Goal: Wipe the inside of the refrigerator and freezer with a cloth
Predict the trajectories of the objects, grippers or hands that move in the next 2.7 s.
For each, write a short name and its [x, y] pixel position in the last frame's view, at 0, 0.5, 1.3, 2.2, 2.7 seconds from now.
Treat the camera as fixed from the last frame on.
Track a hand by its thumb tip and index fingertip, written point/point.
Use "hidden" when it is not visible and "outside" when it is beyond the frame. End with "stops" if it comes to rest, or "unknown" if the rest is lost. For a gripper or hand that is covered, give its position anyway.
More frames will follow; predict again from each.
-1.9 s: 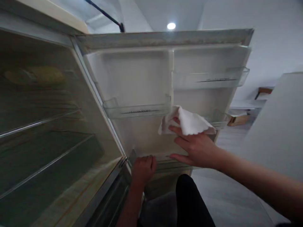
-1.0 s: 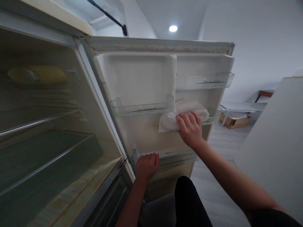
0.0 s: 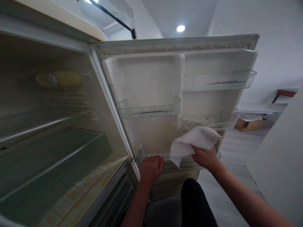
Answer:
white cleaning cloth: [178, 123] [139, 125] [167, 140] [153, 144] [154, 144]
white refrigerator door with clear bins: [173, 103] [174, 103] [177, 103] stops

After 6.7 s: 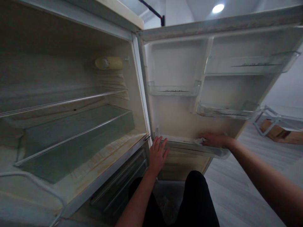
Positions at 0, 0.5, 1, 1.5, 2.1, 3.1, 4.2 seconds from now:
white cleaning cloth: [201, 141] [160, 133] [164, 138] [167, 142] [222, 137] [169, 149] [193, 144]
left hand: [167, 149]/[166, 139] [148, 160]/[146, 152] [141, 161]/[143, 158] [165, 150]/[160, 137] [167, 147]/[166, 137] [165, 147]/[164, 138] [163, 147]/[161, 139]
right hand: [203, 144]/[198, 142] [150, 152]/[152, 145] unknown

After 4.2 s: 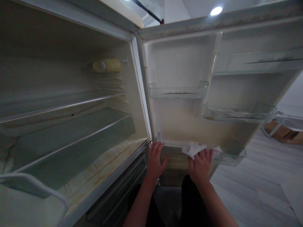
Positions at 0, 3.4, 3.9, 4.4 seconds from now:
white cleaning cloth: [199, 150] hidden hidden [201, 222]
white refrigerator door with clear bins: [207, 90] [2, 85] [36, 88] [60, 108]
left hand: [166, 154]/[164, 144] [30, 222]/outside [27, 225]/outside [88, 216]/outside

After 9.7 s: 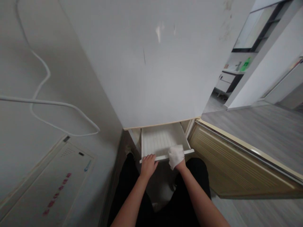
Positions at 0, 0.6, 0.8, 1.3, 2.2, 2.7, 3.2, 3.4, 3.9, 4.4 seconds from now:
white cleaning cloth: [176, 155] [172, 145] [159, 143] [149, 141] [167, 138] [167, 140] [168, 142] [168, 142] [167, 142] hidden
left hand: [160, 162]/[157, 160] [148, 154]/[145, 149] [145, 157]/[146, 150] [145, 159]/[147, 152] stops
right hand: [170, 159]/[171, 155] [170, 146]/[168, 144] [160, 144]/[161, 139] [146, 141]/[148, 135] [166, 137]/[170, 130] [152, 149]/[156, 137] [148, 153]/[152, 141] [149, 152]/[152, 142] [150, 148]/[153, 147] unknown

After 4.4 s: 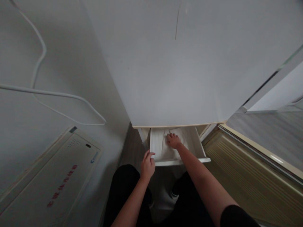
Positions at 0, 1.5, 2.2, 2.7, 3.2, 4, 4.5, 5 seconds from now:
white cleaning cloth: hidden [165, 143] [183, 146] [182, 147] [182, 149] [158, 144] [167, 150] [177, 156]

